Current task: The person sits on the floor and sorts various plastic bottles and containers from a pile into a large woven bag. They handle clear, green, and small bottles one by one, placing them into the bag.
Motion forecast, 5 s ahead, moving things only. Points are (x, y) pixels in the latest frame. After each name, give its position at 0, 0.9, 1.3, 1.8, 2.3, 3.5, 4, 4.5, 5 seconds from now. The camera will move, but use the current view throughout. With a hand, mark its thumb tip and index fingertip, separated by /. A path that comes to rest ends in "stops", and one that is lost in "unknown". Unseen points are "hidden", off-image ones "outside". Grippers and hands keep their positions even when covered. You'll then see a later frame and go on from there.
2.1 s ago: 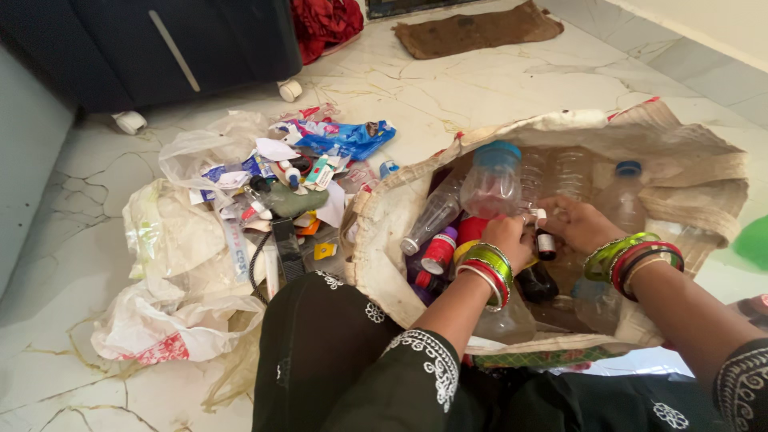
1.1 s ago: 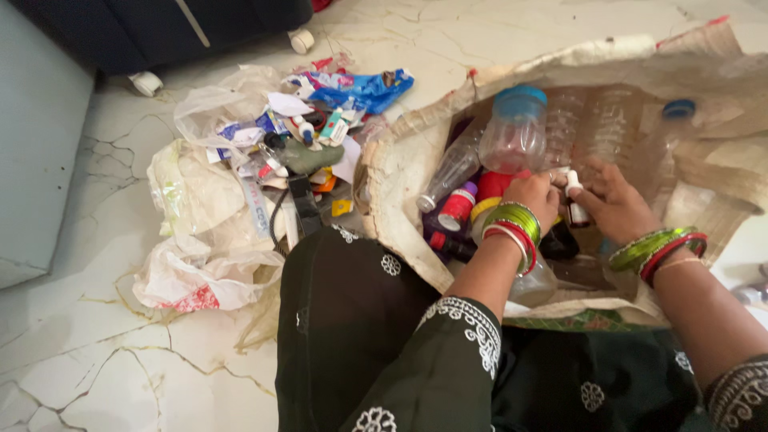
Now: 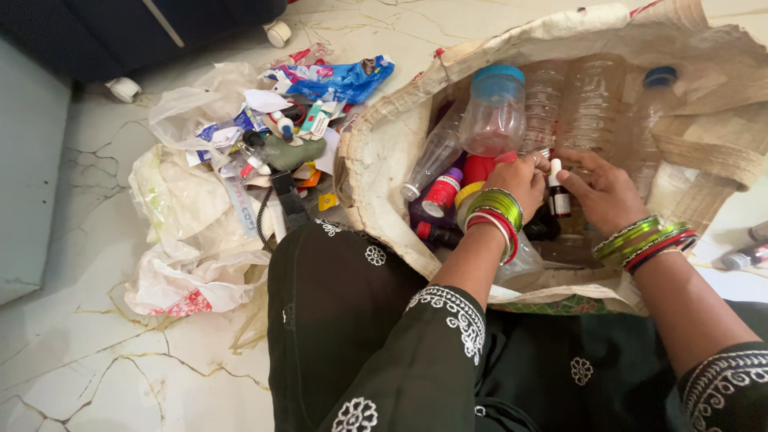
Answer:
small dark dropper bottle with white nozzle: (559, 196) (561, 194) (566, 190) (559, 217) stops
left hand: (540, 175)/(546, 168) (544, 182)/(547, 153) (541, 178)/(544, 150) (542, 182)/(545, 161) (553, 190)/(551, 174) outside outside outside outside
right hand: (559, 175)/(554, 155) (562, 172)/(560, 164) (577, 165)/(574, 151) (566, 173)/(566, 157) (583, 156)/(581, 143) outside outside outside outside

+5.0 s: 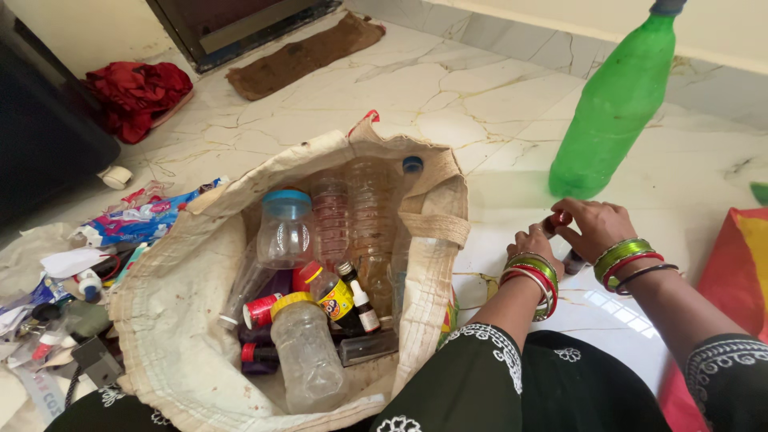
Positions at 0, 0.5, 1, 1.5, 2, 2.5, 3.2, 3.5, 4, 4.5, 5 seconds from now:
small brown bottle with red cap: (554, 223) (567, 192) (546, 116) (381, 115) (283, 196) (338, 254) (350, 261) stops
left hand: (560, 268)/(537, 232) (577, 195)/(557, 191) (556, 125)/(534, 112) (377, 116)/(362, 100) (279, 213)/(265, 184) (308, 279)/(305, 242) (306, 283)/(302, 237) (304, 288)/(296, 239) (334, 252)/(330, 201) (470, 185)/(468, 129) (574, 232)/(564, 171)
right hand: (558, 228)/(559, 212) (566, 174)/(590, 178) (561, 89)/(552, 96) (372, 92)/(387, 62) (266, 183)/(272, 142) (315, 240)/(327, 215) (329, 239)/(342, 218) (332, 244)/(339, 215) (346, 216)/(347, 183) (473, 166)/(466, 118) (567, 188)/(569, 154)

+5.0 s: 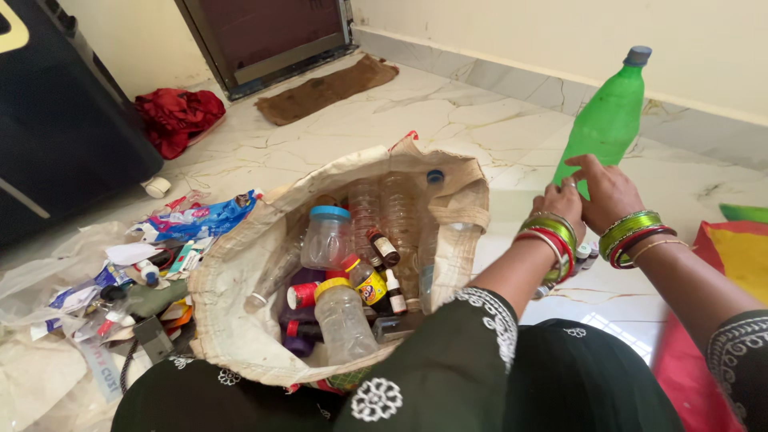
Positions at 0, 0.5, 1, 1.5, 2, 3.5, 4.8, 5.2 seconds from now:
small bottle with red label and white cap: (550, 284) (550, 284) (540, 287) (544, 252) (547, 215) (387, 201) (402, 247) (402, 247)
left hand: (576, 224)/(567, 177) (562, 286)/(529, 248) (537, 286)/(522, 267) (545, 280)/(522, 255) (560, 237)/(535, 219) (367, 219)/(362, 195) (356, 253)/(357, 230) (400, 208)/(395, 176)
right hand: (569, 190)/(570, 164) (567, 245)/(564, 231) (553, 290)/(533, 272) (532, 264)/(528, 255) (540, 222)/(548, 215) (370, 196)/(387, 180) (382, 207)/(395, 201) (397, 179)/(406, 167)

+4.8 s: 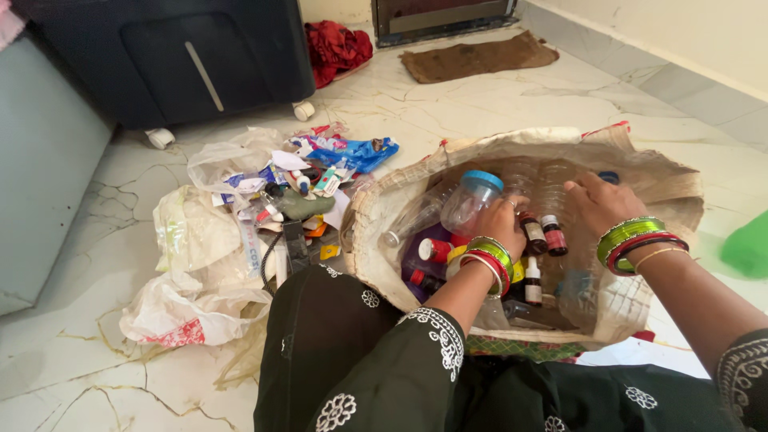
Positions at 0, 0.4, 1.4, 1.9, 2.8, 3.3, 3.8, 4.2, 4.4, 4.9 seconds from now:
small dark bottle with pale purple label: outside outside outside outside (747, 319) outside outside (681, 116) (585, 145) (524, 197)
left hand: (517, 225)/(526, 202) (593, 192)/(604, 156) outside (752, 302)/(721, 260) (740, 321)/(711, 281) outside/(765, 222) outside (677, 121)/(665, 85) (584, 146)/(570, 114) (530, 215)/(518, 194)
right hand: (570, 185)/(577, 184) (618, 159)/(629, 149) outside outside (758, 318)/(735, 301) outside outside (675, 107)/(697, 74) (580, 130)/(591, 104) (520, 201)/(525, 181)

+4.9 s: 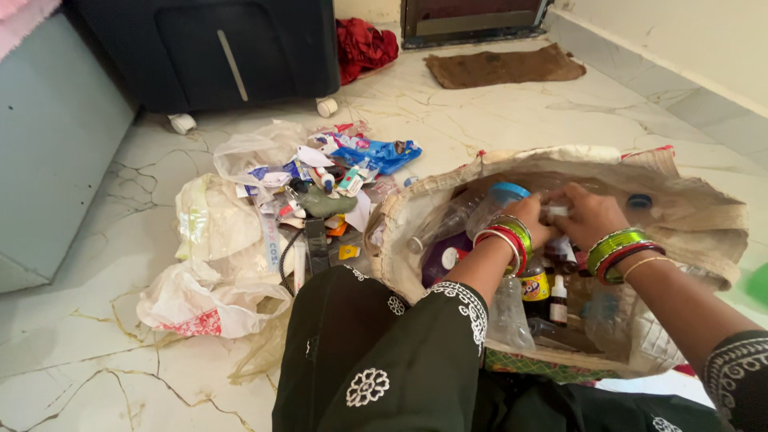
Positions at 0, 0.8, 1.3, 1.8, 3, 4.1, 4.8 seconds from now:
small dark bottle with pale purple label: (554, 214) (548, 250) stops
left hand: (560, 233)/(547, 210) (544, 245)/(533, 224) (581, 195)/(580, 166) (711, 180)/(719, 141) outside outside outside
right hand: (550, 217)/(557, 197) (545, 223)/(553, 214) (598, 191)/(602, 169) (727, 180)/(746, 142) outside outside outside

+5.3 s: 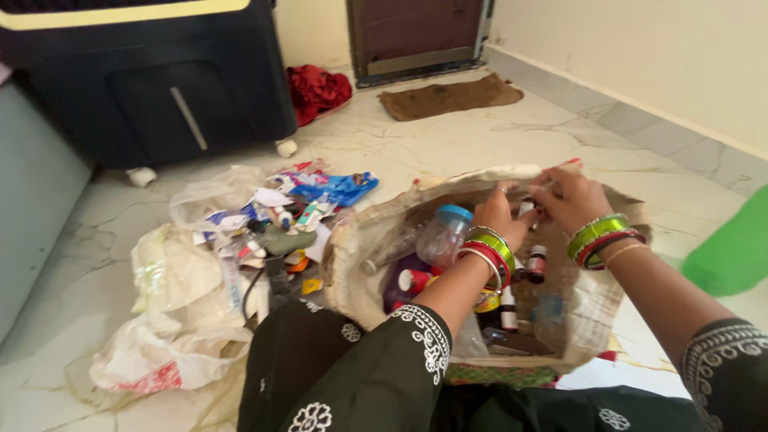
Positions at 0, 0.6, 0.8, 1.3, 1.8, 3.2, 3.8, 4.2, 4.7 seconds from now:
small dark bottle with white cap and white label: (528, 212) (483, 253) (479, 254) (480, 260) (487, 273) hidden hidden hidden hidden
clear jar with blue lid: (444, 235) (446, 233) (448, 232) (445, 241) (447, 243) (430, 246) stops
left hand: (535, 215)/(513, 186) (486, 285)/(473, 237) (485, 289)/(471, 245) (481, 291)/(467, 253) (468, 283)/(466, 246) (685, 202)/(710, 157) outside outside outside
right hand: (532, 189)/(540, 185) (479, 243)/(487, 224) (471, 247)/(482, 226) (469, 251)/(487, 235) (476, 265)/(485, 242) (684, 209)/(708, 166) outside outside outside

